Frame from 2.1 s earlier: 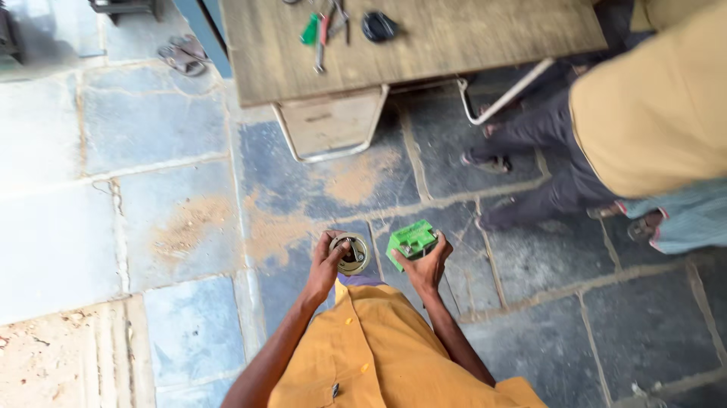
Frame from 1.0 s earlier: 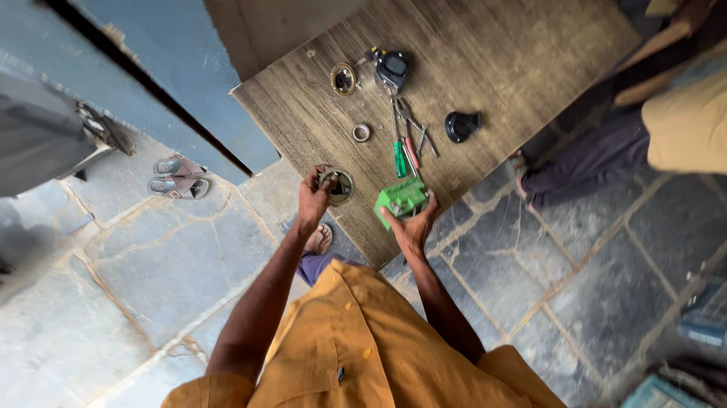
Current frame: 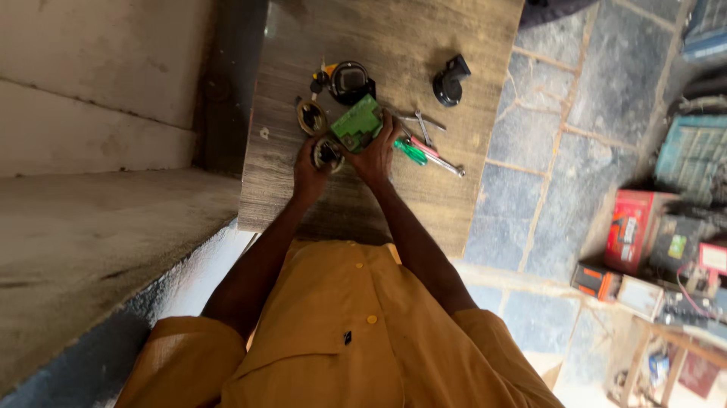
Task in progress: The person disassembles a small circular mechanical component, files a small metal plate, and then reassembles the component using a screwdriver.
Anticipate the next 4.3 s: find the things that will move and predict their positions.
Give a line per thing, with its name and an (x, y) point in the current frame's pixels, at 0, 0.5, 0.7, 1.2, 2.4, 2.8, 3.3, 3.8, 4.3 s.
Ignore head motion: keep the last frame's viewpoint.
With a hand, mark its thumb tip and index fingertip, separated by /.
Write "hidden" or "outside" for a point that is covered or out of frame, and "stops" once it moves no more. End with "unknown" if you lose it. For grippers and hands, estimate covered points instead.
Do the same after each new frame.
green battery: (357, 124) (360, 124) (360, 124) (360, 124) (360, 124) (360, 124) (360, 124) (367, 124) (381, 112)
round brass-rimmed horn component: (327, 155) (321, 152) (324, 159) (332, 167) (342, 162) stops
small silver metal plate with holes: hidden hidden hidden hidden (387, 178) (393, 180) (400, 183) (407, 186) (407, 186)
left hand: (334, 161)/(319, 134) (324, 156)/(316, 132) (311, 146)/(315, 145) (319, 150)/(327, 148) (370, 165)/(374, 153) (365, 161)/(367, 151) (379, 170)/(381, 162) (382, 158)/(369, 128) (375, 134)/(371, 91)
right hand: (335, 150)/(386, 113) (369, 167)/(412, 130) (374, 163)/(405, 137) (334, 168)/(337, 160) (378, 168)/(385, 165) (382, 173)/(390, 165) (384, 173)/(384, 166) (408, 163)/(405, 161) (415, 161)/(417, 167)

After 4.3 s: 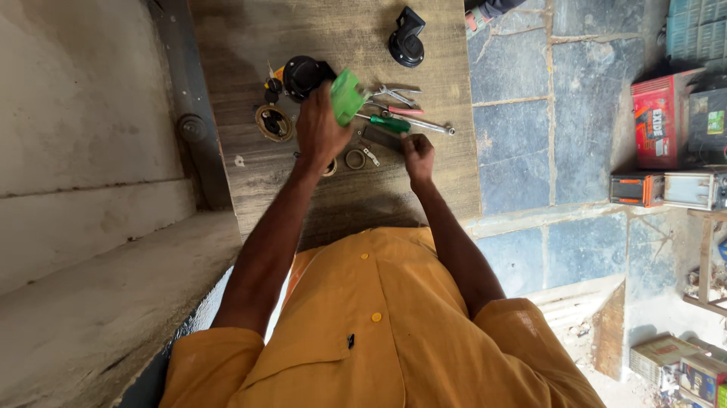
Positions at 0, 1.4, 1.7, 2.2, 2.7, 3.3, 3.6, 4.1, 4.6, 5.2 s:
green battery: (346, 96) (348, 37) stops
flat metal file: (386, 138) (390, 143) (378, 159) (377, 149) (379, 143) (379, 151) (383, 144) (380, 132) (378, 140) (387, 137)
left hand: (349, 121)/(327, 79) (362, 167)/(367, 147) (361, 170)/(363, 156) (360, 168)/(359, 151) (364, 159)/(366, 144) (365, 159)/(361, 146) (363, 156)/(361, 142) (363, 157)/(361, 142) (360, 165)/(359, 143) (364, 160)/(355, 120)
right hand: (401, 133)/(406, 138) (400, 149)/(401, 135) (387, 149)/(383, 141) (381, 148)/(381, 144) (376, 153)/(376, 146) (385, 147)/(385, 138) (388, 142)/(391, 137) (382, 153)/(380, 146) (383, 142)/(386, 143) (377, 146)/(379, 145)

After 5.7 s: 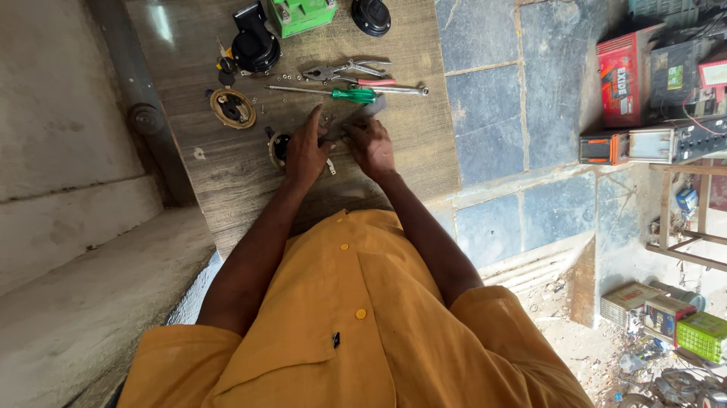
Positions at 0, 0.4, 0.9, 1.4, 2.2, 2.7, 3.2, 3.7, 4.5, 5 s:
flat metal file: (352, 120) (347, 120) (349, 122) (370, 114) (368, 68) (365, 57) (356, 49) (360, 43) (356, 51) (348, 41)
tiny metal contact piece: hidden (356, 119) (358, 120) (359, 120) (383, 67) hidden hidden hidden (353, 68) (320, 92)
left hand: (333, 144)/(319, 102) (332, 145)/(317, 102) (331, 144)/(325, 125) (340, 121)/(346, 108) (316, 118)/(327, 93) (306, 112)/(319, 89) (299, 105)/(313, 87) (296, 107)/(307, 81) (295, 106)/(307, 84) (291, 94)/(303, 72)
right hand: (350, 137)/(352, 127) (357, 121)/(361, 119) (365, 109)/(370, 109) (361, 122)/(363, 115) (366, 84)/(368, 90) (356, 93)/(357, 96) (348, 86)/(346, 78) (350, 114)/(354, 109) (351, 91)/(348, 96) (337, 105)/(333, 94)

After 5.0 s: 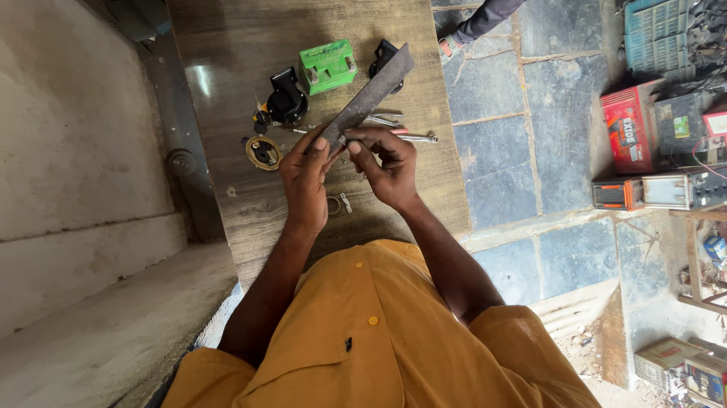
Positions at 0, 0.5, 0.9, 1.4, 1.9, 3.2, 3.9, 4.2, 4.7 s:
flat metal file: (366, 100) (337, 95) (336, 95) (335, 95) (347, 95) (352, 110) (358, 104) (351, 98) (351, 94)
small silver metal plate with holes: (345, 203) (345, 203) (347, 199) (354, 186) (379, 144) (342, 110) (348, 108) (324, 138) (307, 147)
tiny metal contact piece: (342, 139) (362, 167) hidden hidden hidden hidden hidden hidden hidden
left hand: (318, 142)/(328, 124) (301, 124)/(313, 107) (299, 125)/(310, 107) (297, 126)/(313, 110) (303, 133)/(320, 120) (306, 153)/(315, 135) (309, 151)/(319, 135) (304, 145)/(317, 129) (303, 147)/(314, 128)
right hand: (355, 150)/(353, 142) (365, 175)/(360, 169) (342, 212)/(347, 198) (352, 202)/(353, 193) (380, 166)/(389, 166) (363, 128)/(358, 129) (364, 129)/(362, 126) (356, 159)/(352, 155) (344, 152)/(343, 141)

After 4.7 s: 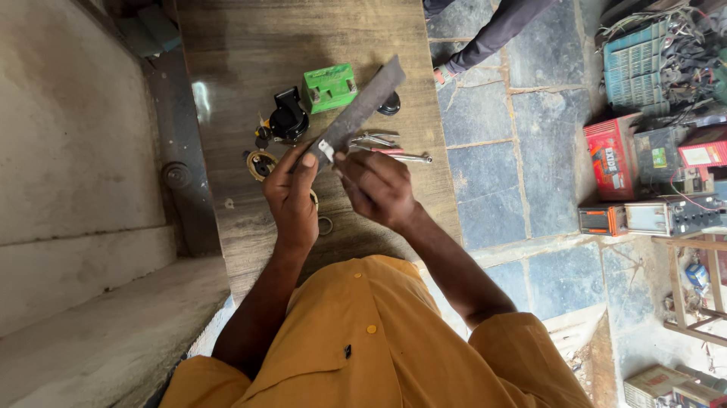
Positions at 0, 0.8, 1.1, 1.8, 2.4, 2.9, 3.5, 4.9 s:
small silver metal plate with holes: (327, 151) (372, 140) (388, 146) (358, 136) (344, 129) (357, 115) (349, 128) (355, 116)
right hand: (348, 165)/(348, 155) (384, 146)/(387, 142) (385, 159)/(394, 167) (371, 143)/(374, 134) (357, 137)/(353, 132) (377, 138)/(367, 136) (373, 150)/(368, 161) (375, 133)/(370, 143)

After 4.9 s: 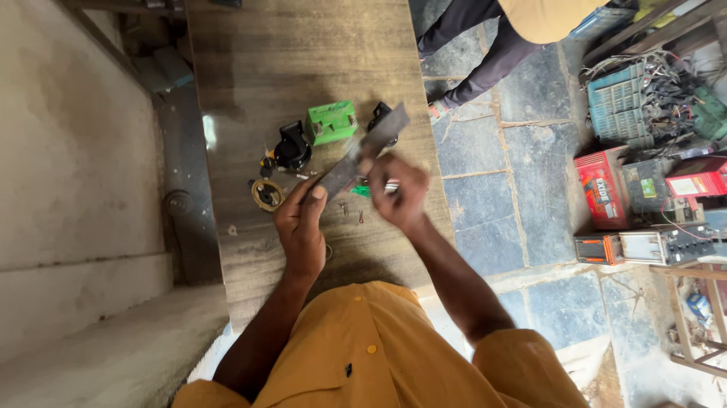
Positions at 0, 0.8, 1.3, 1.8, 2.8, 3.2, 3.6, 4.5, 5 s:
small silver metal plate with holes: (354, 152) (343, 176) (351, 160) (352, 163) (380, 189) (384, 189) (385, 160) (384, 138) (371, 149)
right hand: (373, 167)/(368, 176) (367, 201)/(367, 212) (370, 182)/(375, 193) (375, 173)/(369, 176) (389, 206)/(402, 198) (392, 202)/(403, 202) (402, 177)/(406, 178) (388, 163)/(386, 169) (387, 171)/(384, 178)

